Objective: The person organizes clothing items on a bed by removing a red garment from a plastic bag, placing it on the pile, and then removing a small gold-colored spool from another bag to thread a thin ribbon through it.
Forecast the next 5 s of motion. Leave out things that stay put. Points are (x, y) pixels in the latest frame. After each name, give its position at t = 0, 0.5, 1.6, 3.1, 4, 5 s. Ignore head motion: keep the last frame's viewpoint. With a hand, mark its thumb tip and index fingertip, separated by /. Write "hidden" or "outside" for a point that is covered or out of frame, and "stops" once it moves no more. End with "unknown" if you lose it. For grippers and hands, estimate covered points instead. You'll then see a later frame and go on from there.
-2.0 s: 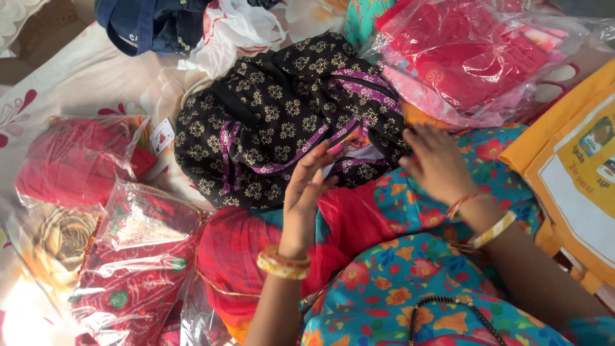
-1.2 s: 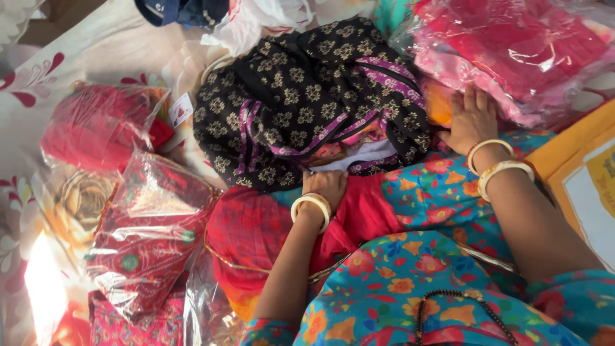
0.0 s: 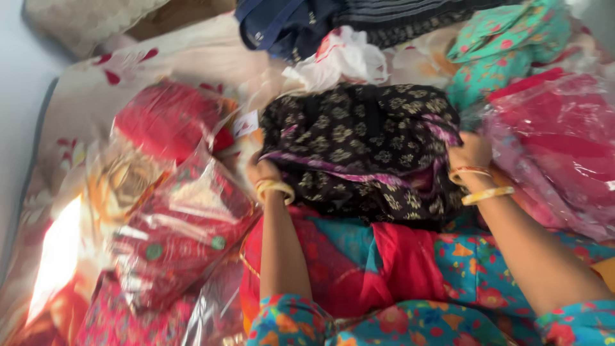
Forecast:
black floral duffel bag: (360, 152) (292, 135) (327, 125) (315, 131) (291, 149) (291, 149)
folded red garment: (562, 130) (562, 130) (523, 125) (465, 169) stops
pink floral folded fabric: (524, 178) (524, 178) (542, 159) (608, 152) stops
plain pink folded fabric: hidden hidden (592, 181) (611, 180) stops
clear plastic wrapper: (553, 149) (553, 149) (572, 147) outside (407, 191) (412, 210)
left hand: (262, 157)/(259, 147) (190, 184)/(191, 167) (342, 150)/(353, 136) (339, 154)/(346, 148) (395, 219)/(392, 209) (386, 225)/(380, 222)
right hand: (445, 139)/(454, 138) (393, 82)/(398, 65) (511, 168)/(514, 158) outside (405, 228)/(400, 219) (487, 177)/(567, 156)

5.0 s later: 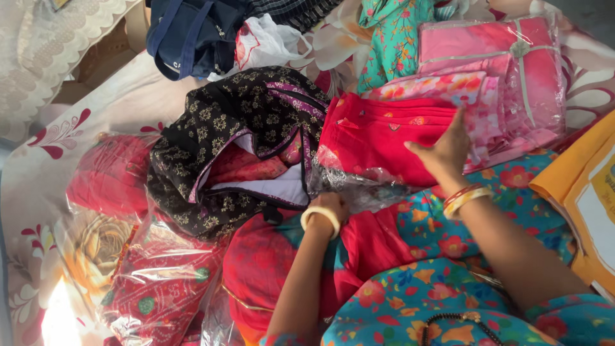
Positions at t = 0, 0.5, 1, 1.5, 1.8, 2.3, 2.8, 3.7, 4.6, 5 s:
folded red garment: (389, 137) (327, 166) (328, 172) (340, 175) (339, 170) (318, 181) (317, 178) (319, 174) stops
large clear plastic bag: (219, 322) (219, 322) (219, 322) (219, 322) (219, 322) (219, 322) outside (178, 203) (278, 181) (250, 198)
gold ribbon spool: hidden hidden outside outside outside outside outside hidden (241, 195) (230, 203)
left hand: (342, 209)/(338, 208) (302, 173)/(312, 158) (269, 172)/(285, 158) (294, 172)/(303, 161) (292, 170)/(301, 160) (262, 203)/(248, 192) (201, 326)/(193, 328) (3, 248)/outside (431, 262)/(388, 180) (383, 212)/(357, 164)
right hand: (412, 137)/(466, 99) (365, 189)/(350, 181) (349, 263)/(320, 244) (326, 251)/(319, 213) (331, 227)/(319, 210) (325, 227)/(323, 209) (320, 230)/(320, 214) (355, 191)/(338, 181) (431, 183)/(436, 186) (405, 192)/(407, 189)

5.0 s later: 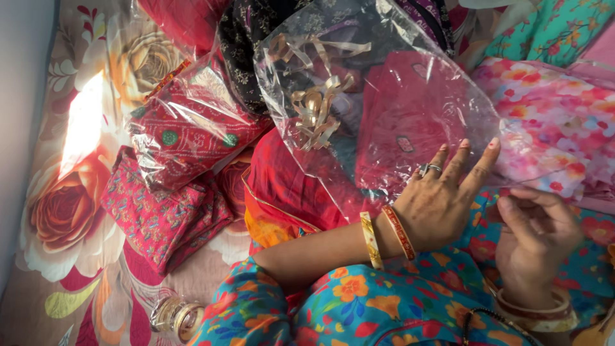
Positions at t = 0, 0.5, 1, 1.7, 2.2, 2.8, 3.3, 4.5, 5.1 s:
large clear plastic bag: (380, 111) (384, 111) (380, 110) (429, 133) (476, 166) (488, 195) (441, 120) (497, 227) (497, 227)
gold ribbon spool: (312, 104) (318, 107) (322, 112) (380, 103) (438, 93) (454, 216) hidden (451, 128) (421, 133)
left hand: (476, 204)/(492, 142) (472, 204)/(486, 150) (489, 197)/(503, 153) (460, 231)/(448, 185) (575, 329)/outside (404, 120)/(399, 93) (348, 84)/(348, 46) (425, 202)/(450, 201) (417, 134)/(419, 124)
right hand: (507, 199)/(513, 198) (472, 200)/(497, 185) (454, 204)/(475, 185) (407, 176)/(427, 132) (398, 142)/(413, 109) (449, 230)/(443, 200) (579, 297)/(570, 250) (443, 133)/(448, 111) (423, 141)/(427, 115)

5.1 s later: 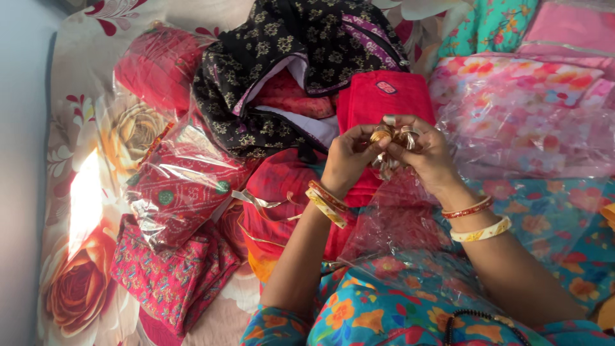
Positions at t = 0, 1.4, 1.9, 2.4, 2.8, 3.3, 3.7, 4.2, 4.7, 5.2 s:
gold ribbon spool: (386, 140) (385, 151) (407, 134) (400, 133) (407, 142) (412, 139) (402, 141) (412, 142) (403, 144) (406, 142)
left hand: (384, 142)/(384, 133) (357, 146)/(367, 128) (394, 157)/(387, 127) (386, 150)/(384, 129) (382, 153)/(389, 138) (395, 165)/(404, 147) (385, 161)/(392, 140) (393, 159)/(396, 139) (377, 161)/(398, 142) (388, 161)/(399, 136)
right hand: (390, 148)/(388, 123) (389, 154)/(386, 130) (417, 134)/(412, 113) (404, 148)/(406, 121) (410, 147)/(410, 127) (423, 144)/(419, 126) (402, 154)/(406, 125) (417, 151)/(421, 131) (398, 152)/(403, 132) (399, 160)/(405, 137)

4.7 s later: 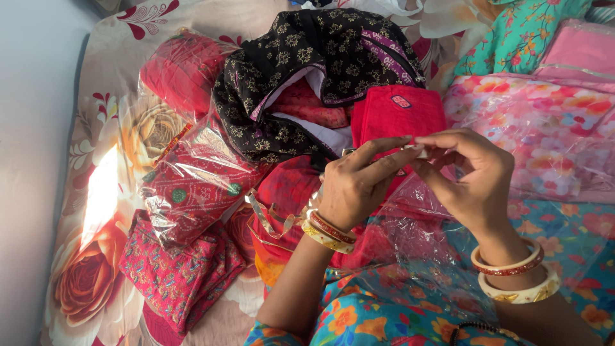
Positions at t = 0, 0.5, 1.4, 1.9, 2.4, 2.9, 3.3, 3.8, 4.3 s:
gold ribbon spool: (421, 152) (424, 150) (419, 158) (427, 153) (429, 153) (429, 153) (424, 155) (430, 154) (436, 154)
left hand: (394, 167)/(417, 148) (405, 167)/(418, 142) (408, 165)/(422, 137) (411, 164)/(422, 139) (416, 165)/(424, 139) (412, 164)/(422, 140) (410, 165)/(411, 138) (391, 159)/(392, 149) (385, 160)/(385, 156)
right hand: (415, 160)/(421, 140) (415, 168)/(423, 145) (418, 169)/(422, 151) (425, 166)/(428, 146) (429, 166)/(433, 146) (427, 166)/(435, 145) (423, 164)/(429, 143) (433, 161)/(438, 143) (444, 155)/(445, 138)

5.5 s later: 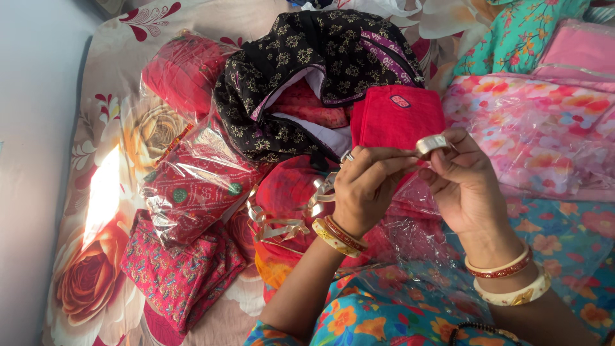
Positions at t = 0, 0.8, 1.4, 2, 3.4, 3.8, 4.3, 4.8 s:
gold ribbon spool: (433, 147) (421, 144) (467, 164) (470, 177) (470, 169) (483, 170) (487, 168) (553, 141)
left hand: (408, 167)/(413, 160) (404, 155)/(398, 144) (460, 173)/(465, 160) (473, 177)/(475, 169) (459, 175)/(471, 168) (471, 181)/(476, 171) (459, 178)/(468, 172) (352, 155)/(353, 142)
right hand: (442, 153)/(446, 137) (418, 158)/(418, 143) (471, 167)/(479, 153) (472, 179)/(489, 168) (461, 175)/(479, 152) (484, 173)/(491, 155) (484, 169)/(495, 156) (566, 141)/(572, 133)

